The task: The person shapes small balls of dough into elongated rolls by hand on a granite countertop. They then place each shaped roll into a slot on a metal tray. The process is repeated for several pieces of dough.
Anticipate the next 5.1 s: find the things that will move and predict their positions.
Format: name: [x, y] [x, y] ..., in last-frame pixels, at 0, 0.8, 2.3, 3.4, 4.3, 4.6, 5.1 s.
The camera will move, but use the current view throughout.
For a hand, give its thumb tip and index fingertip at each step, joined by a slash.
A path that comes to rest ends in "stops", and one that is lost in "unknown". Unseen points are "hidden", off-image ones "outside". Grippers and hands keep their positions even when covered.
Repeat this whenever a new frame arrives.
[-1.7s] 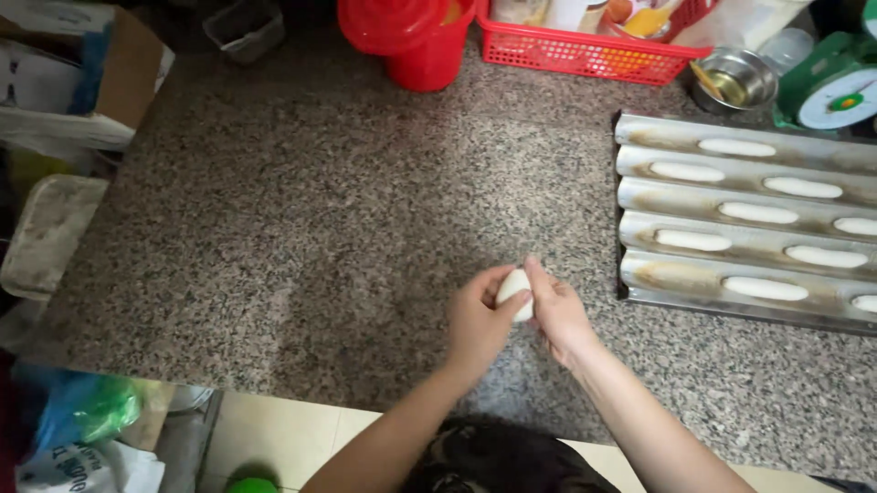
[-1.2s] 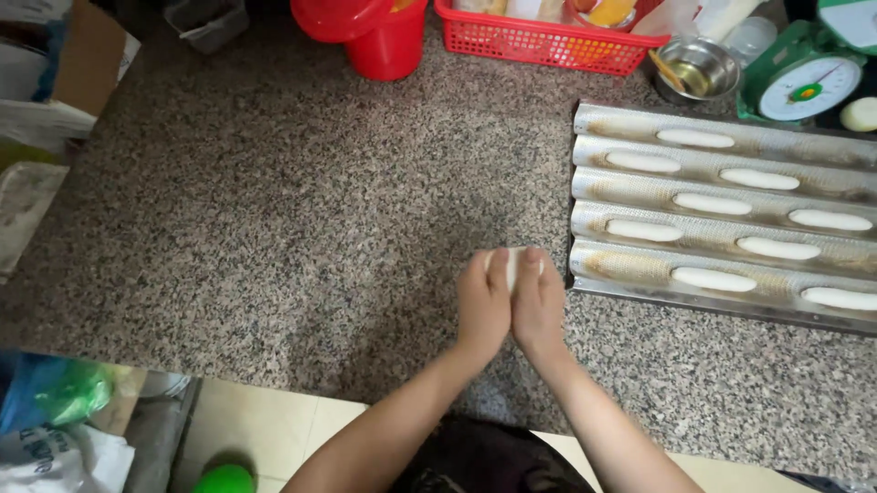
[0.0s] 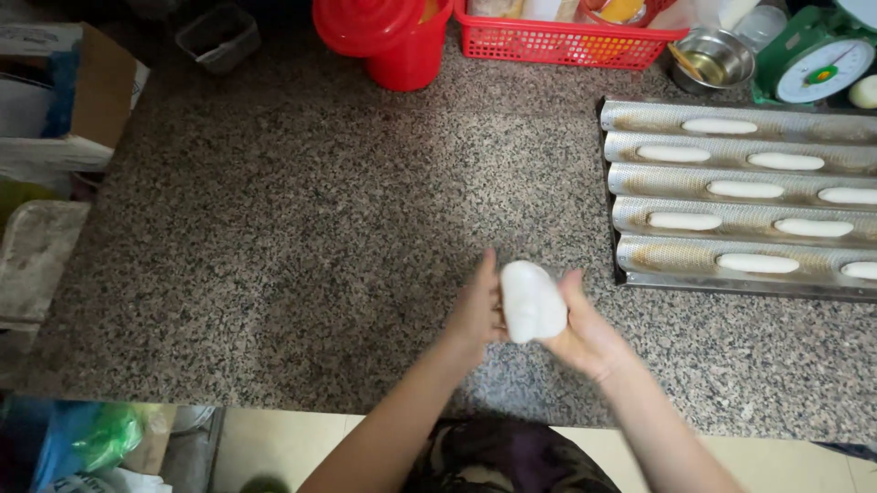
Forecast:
white dough piece: [532, 301] [500, 288] [500, 286] [497, 300] [496, 304] [496, 305] [493, 312]
left hand: [495, 250]/[522, 282] [464, 290]/[471, 300] [495, 314]/[502, 294] [483, 318]/[491, 289] [481, 341]/[492, 311] [477, 342]/[490, 312] [478, 349]/[491, 321]
right hand: [571, 267]/[522, 279] [518, 333]/[504, 321] [510, 320]/[509, 296] [508, 323]/[505, 294] [502, 346]/[499, 317] [507, 342]/[497, 317] [497, 356]/[495, 326]

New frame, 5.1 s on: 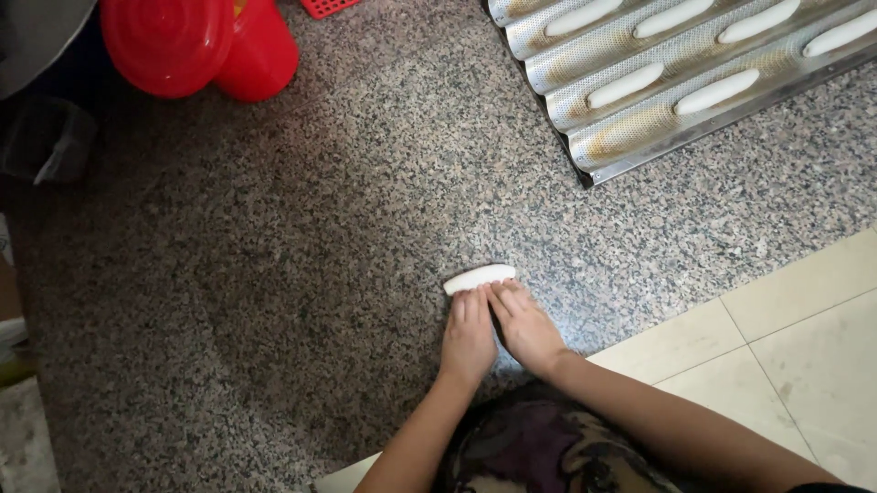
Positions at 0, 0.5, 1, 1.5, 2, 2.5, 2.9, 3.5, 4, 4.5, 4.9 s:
white dough piece: [480, 278] [481, 280] [484, 293] [485, 296] [485, 299] hidden hidden hidden [473, 287] [468, 297] [478, 313]
left hand: [482, 321]/[481, 289] [480, 324]/[481, 290] [483, 329]/[487, 308] [509, 320]/[464, 271] [520, 336]/[473, 278] [492, 262]/[449, 211] [480, 247]/[443, 201] [485, 259]/[443, 218] [498, 313]/[453, 260] [490, 334]/[461, 277] [463, 343]/[454, 297]
right hand: [503, 318]/[488, 290] [505, 316]/[488, 286] [501, 316]/[494, 307] [474, 330]/[470, 272] [473, 366]/[475, 285] [451, 254]/[451, 222] [455, 241]/[444, 199] [451, 245]/[442, 208] [468, 306]/[456, 269] [477, 324]/[466, 285] [500, 327]/[491, 288]

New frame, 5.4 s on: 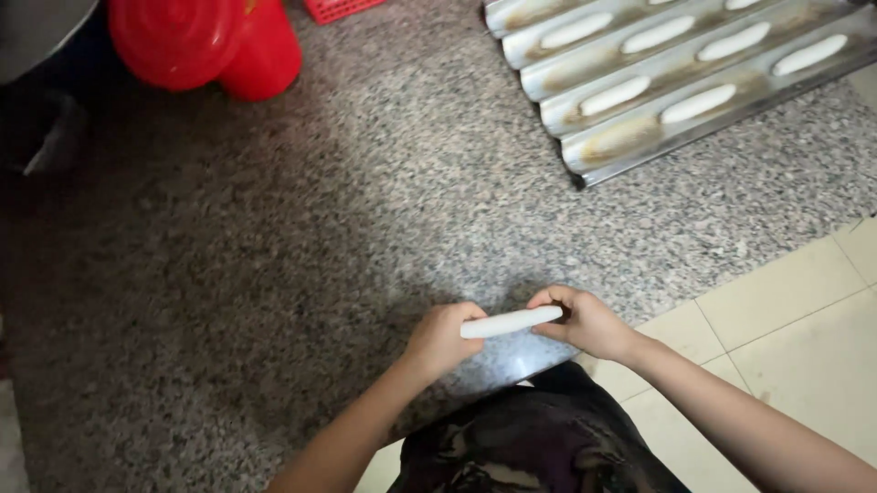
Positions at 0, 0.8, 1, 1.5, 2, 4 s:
white dough piece: [511, 322] [720, 241] [739, 202] [756, 96] outside outside
perforated metal baguette tray: [685, 62] [685, 62] [685, 62] [685, 62] [685, 62] [654, 135]
left hand: [482, 340]/[486, 320] [707, 261]/[701, 237] [723, 225]/[715, 198] [751, 104]/[733, 91] outside [523, 309]/[519, 326]
right hand: [533, 332]/[529, 309] [745, 246]/[728, 231] [769, 218]/[749, 198] [784, 103]/[765, 90] outside [746, 23]/[750, 64]

